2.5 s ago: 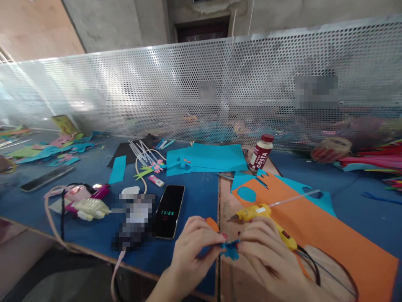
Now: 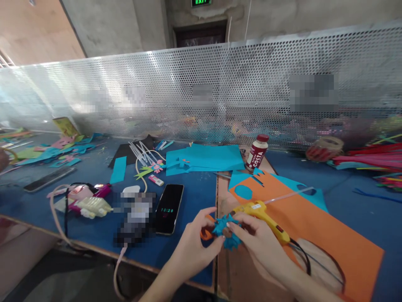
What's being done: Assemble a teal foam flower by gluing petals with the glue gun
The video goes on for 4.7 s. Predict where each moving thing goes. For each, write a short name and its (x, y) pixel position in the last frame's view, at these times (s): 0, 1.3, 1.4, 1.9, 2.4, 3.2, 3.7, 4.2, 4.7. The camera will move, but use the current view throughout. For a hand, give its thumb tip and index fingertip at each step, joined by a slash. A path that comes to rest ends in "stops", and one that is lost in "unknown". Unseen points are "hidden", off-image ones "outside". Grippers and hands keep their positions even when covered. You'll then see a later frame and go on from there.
teal foam flower: (226, 232) (221, 231) (218, 229) (207, 227) (205, 227) (210, 243) (211, 243) (211, 241) (211, 240)
yellow glue gun: (260, 212) (260, 212) (260, 212) (257, 212) (245, 211) (240, 211) stops
left hand: (221, 238)/(218, 211) (225, 233)/(223, 227) (221, 228)/(219, 227) (211, 221)/(208, 223) (207, 222)/(205, 224) (214, 242)/(219, 240) (215, 242)/(220, 239) (212, 241)/(219, 239) (213, 240)/(218, 236)
right hand: (228, 221)/(229, 233) (224, 227)/(231, 241) (225, 227)/(225, 238) (270, 227)/(275, 233) (255, 224)/(259, 225) (232, 241)/(225, 240) (232, 241)/(228, 247) (233, 242)/(224, 238) (235, 245)/(223, 236)

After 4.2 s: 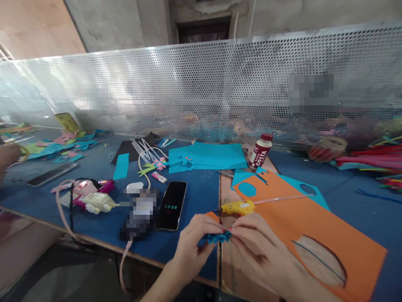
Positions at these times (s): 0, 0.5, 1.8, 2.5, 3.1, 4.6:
teal foam flower: (217, 237) (216, 236) (220, 238) (220, 234) (227, 224) (233, 189)
left hand: (218, 237)/(225, 235) (218, 236)/(224, 233) (218, 235)/(228, 234) (220, 231)/(225, 231) (234, 222)/(232, 221) (237, 181)/(236, 185)
right hand: (239, 238)/(231, 234) (241, 241)/(228, 232) (243, 239)/(233, 238) (236, 230)/(236, 234) (238, 217)/(242, 225) (243, 182)/(238, 184)

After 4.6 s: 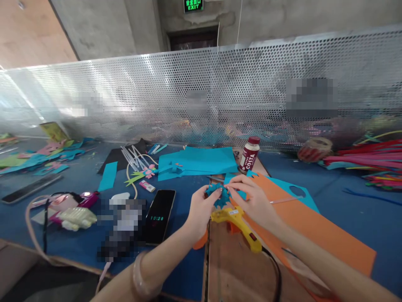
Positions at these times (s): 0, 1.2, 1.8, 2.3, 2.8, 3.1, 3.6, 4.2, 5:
teal foam flower: (219, 196) (219, 197) (221, 197) (221, 197) (222, 198) (221, 199) (223, 198) (228, 203) (231, 209)
left hand: (222, 188)/(222, 192) (223, 193)/(224, 195) (223, 193)/(223, 199) (223, 192)/(223, 196) (226, 194)/(224, 200) (224, 195)/(223, 200) (227, 195)/(225, 197) (231, 199)/(231, 201) (234, 206)/(238, 207)
right hand: (228, 189)/(224, 191) (227, 193)/(227, 194) (230, 193)/(228, 193) (232, 191)/(229, 193) (229, 192)/(229, 197) (228, 193)/(228, 198) (230, 189)/(228, 195) (232, 193)/(231, 198) (238, 206)/(236, 204)

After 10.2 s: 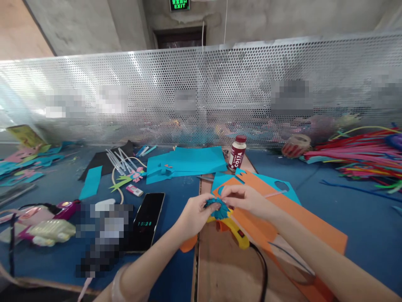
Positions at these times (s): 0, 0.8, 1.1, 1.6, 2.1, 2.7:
left hand: (220, 203)/(221, 207) (220, 202)/(217, 200) (217, 199)/(213, 197) (215, 202)/(217, 201) (212, 203)/(218, 202) (213, 200)/(216, 198)

